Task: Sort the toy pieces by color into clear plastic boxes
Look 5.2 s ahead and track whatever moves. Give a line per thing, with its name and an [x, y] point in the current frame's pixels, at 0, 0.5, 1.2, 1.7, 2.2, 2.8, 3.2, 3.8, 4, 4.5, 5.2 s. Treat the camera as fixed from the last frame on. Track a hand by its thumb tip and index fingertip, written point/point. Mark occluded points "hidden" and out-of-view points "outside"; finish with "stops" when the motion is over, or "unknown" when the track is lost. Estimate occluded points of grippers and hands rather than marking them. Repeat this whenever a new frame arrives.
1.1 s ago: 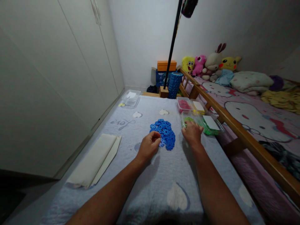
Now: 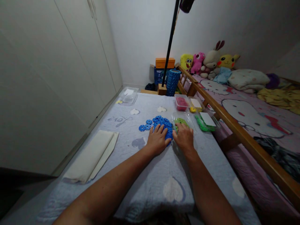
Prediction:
clear plastic box: [181, 124] [180, 123] [178, 128] [166, 130] [164, 130] [165, 131] [164, 131] [163, 131] [161, 131] [160, 131] [147, 126]
clear plastic lid: [181, 120] [181, 120] [179, 125] [166, 126] [164, 127] [165, 128] [164, 128] [164, 126] [163, 126] [168, 120] [174, 125]
lime green toy pieces: [180, 124] [178, 124] [177, 129] [165, 130] [162, 131] [164, 133] [163, 132] [162, 132] [161, 133] [159, 134] [147, 129]
blue toy gears: [159, 125] [158, 125] [148, 129] stops
left hand: [171, 140]/[169, 130] [170, 133]/[173, 131] [176, 137]/[170, 129] [160, 138]/[157, 129] [157, 137]/[155, 130] [157, 136]/[155, 131] [154, 134]/[154, 131] [154, 132]/[153, 134] [153, 130]/[152, 137] [150, 129]/[149, 137] [141, 129]/[138, 131]
right hand: [175, 130]/[175, 126] [174, 130]/[173, 128] [180, 117]/[180, 119] [175, 116]/[174, 114] [173, 116]/[174, 112] [174, 126]/[176, 121] [176, 125]/[177, 118] [176, 126]/[177, 116] [175, 126]/[176, 116] [176, 126]/[179, 116] [182, 129]/[183, 122]

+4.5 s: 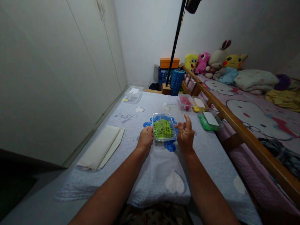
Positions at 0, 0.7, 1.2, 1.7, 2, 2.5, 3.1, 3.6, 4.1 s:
clear plastic box: [164, 128] [151, 122] [151, 119] [162, 115] [160, 112] [149, 105] [165, 122] [165, 123] [161, 121]
clear plastic lid: [172, 117] [177, 123] [174, 127] [177, 125] [180, 123] [184, 116] [167, 120] [166, 121] [161, 119]
lime green toy pieces: [163, 129] [151, 124] [152, 124] [163, 125] [164, 127] [157, 130] stops
left hand: [154, 126]/[153, 133] [145, 125]/[143, 127] [145, 118]/[145, 118] [159, 120]/[161, 121] [158, 119]/[160, 121] [145, 112]/[144, 115] [157, 122]/[153, 125] [159, 127]/[154, 127] [154, 125]/[151, 125]
right hand: [179, 123]/[182, 114] [184, 126]/[186, 120] [181, 130]/[181, 123] unknown

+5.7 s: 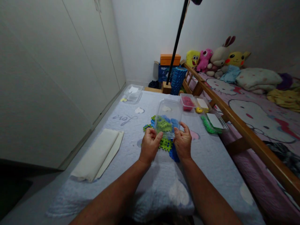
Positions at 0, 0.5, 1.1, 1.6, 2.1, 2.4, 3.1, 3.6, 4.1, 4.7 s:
clear plastic box: [169, 119] [155, 108] [134, 87] stops
clear plastic lid: [169, 117] [155, 106] [134, 84] stops
clear plastic box: [213, 124] [213, 124] [213, 124] [213, 124] [213, 124] [213, 124] [213, 124] [213, 124] [211, 122] [186, 125]
clear lid with white label: [214, 121] [214, 121] [214, 121] [214, 121] [214, 121] [214, 121] [214, 121] [214, 121] [213, 118] [187, 121]
bright green toy gears: [210, 126] [210, 126] [210, 126] [210, 126] [210, 126] [210, 126] [210, 126] [210, 126] [206, 122] [181, 126]
left hand: [162, 131]/[155, 134] [148, 119]/[143, 124] [128, 92]/[126, 94] [127, 88]/[124, 88] [127, 88]/[125, 88] [127, 88]/[125, 88] [154, 116]/[152, 114] [162, 136]/[159, 128] [164, 139]/[161, 129] [162, 136]/[160, 129]
right hand: [174, 127]/[177, 123] [174, 129]/[175, 122] [179, 128]/[179, 124] [177, 128]/[177, 125] [177, 128]/[176, 125] [177, 129]/[176, 126] [178, 129]/[176, 126] [200, 128]/[200, 122] [210, 125]/[208, 122] [183, 132]/[180, 126]

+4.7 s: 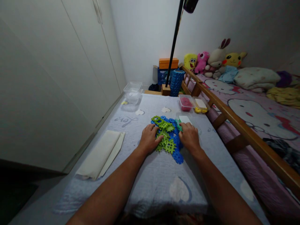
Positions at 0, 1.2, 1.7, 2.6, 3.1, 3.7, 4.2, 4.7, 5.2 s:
lime green toy pieces: [164, 133] [157, 130] [161, 146] stops
clear plastic box: [184, 124] [182, 128] [172, 127] [166, 128] [165, 128] [167, 130] [166, 129] stops
clear lid with white label: [185, 120] [182, 125] [173, 123] [168, 125] [167, 125] [168, 127] [167, 125] stops
bright green toy gears: [180, 126] [178, 131] [169, 130] [163, 133] [162, 133] [163, 134] [162, 132] [161, 131] [160, 129]
left hand: [162, 136]/[160, 129] [179, 144]/[176, 131] [168, 140]/[166, 127] [160, 142]/[158, 124] [159, 142]/[157, 123] [159, 142]/[159, 127] [159, 141]/[156, 125] [159, 140]/[156, 124] [161, 142]/[156, 124]
right hand: [182, 131]/[179, 125] [188, 114]/[187, 114] [180, 114]/[181, 113] [176, 119]/[177, 115] [175, 125]/[175, 118] [176, 134]/[178, 127] [174, 140]/[177, 122] [172, 139]/[174, 124] [174, 139]/[177, 121]

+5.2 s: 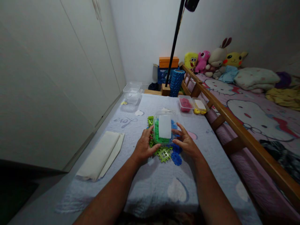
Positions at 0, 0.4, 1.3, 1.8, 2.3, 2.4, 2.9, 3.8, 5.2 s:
clear plastic box: [164, 130] [164, 130] [163, 129] [163, 130] [163, 129] [163, 129] [161, 129] [155, 127] [157, 115]
clear lid with white label: [165, 126] [165, 127] [164, 126] [164, 126] [164, 125] [165, 126] [172, 129] [179, 119] [176, 116]
left hand: [160, 144]/[155, 126] [161, 145]/[154, 124] [160, 143]/[155, 123] [161, 144]/[155, 124] [152, 134]/[153, 124] [149, 132]/[153, 124] [152, 130]/[153, 124] [149, 128]/[147, 129] [151, 123]/[148, 126]
right hand: [172, 141]/[176, 123] [173, 139]/[176, 122] [173, 137]/[172, 130] [173, 137]/[173, 131] [174, 137]/[174, 131] [174, 137]/[174, 130] [175, 136]/[175, 131] [182, 131]/[184, 129] [179, 131]/[180, 128]

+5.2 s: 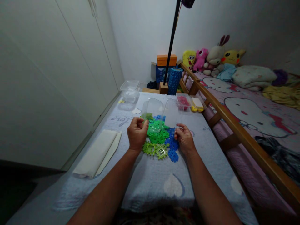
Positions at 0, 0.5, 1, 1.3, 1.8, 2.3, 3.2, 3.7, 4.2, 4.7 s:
clear plastic box: [153, 112] [159, 123] [159, 124] [159, 124] [159, 124] [159, 124] [162, 121] [133, 107] [124, 111] [123, 109]
clear lid with white label: [172, 114] [161, 121] [159, 121] [159, 122] [159, 122] [159, 122] [162, 119] [133, 106] [123, 107] [122, 105]
left hand: [147, 121]/[145, 123] [149, 124]/[148, 128] [154, 129]/[148, 128] [153, 128]/[148, 130] [152, 128]/[148, 133] [153, 128]/[148, 133] [155, 129]/[150, 131] [124, 116]/[120, 117] [116, 113]/[113, 113] [114, 112]/[111, 112]
right hand: [175, 129]/[177, 125] [169, 132]/[170, 128] [168, 132]/[170, 127] [168, 132]/[170, 127] [167, 132]/[167, 127] [167, 132]/[167, 126] [168, 130]/[170, 124] [169, 131]/[172, 124] [170, 132]/[171, 126] [170, 132]/[171, 127]

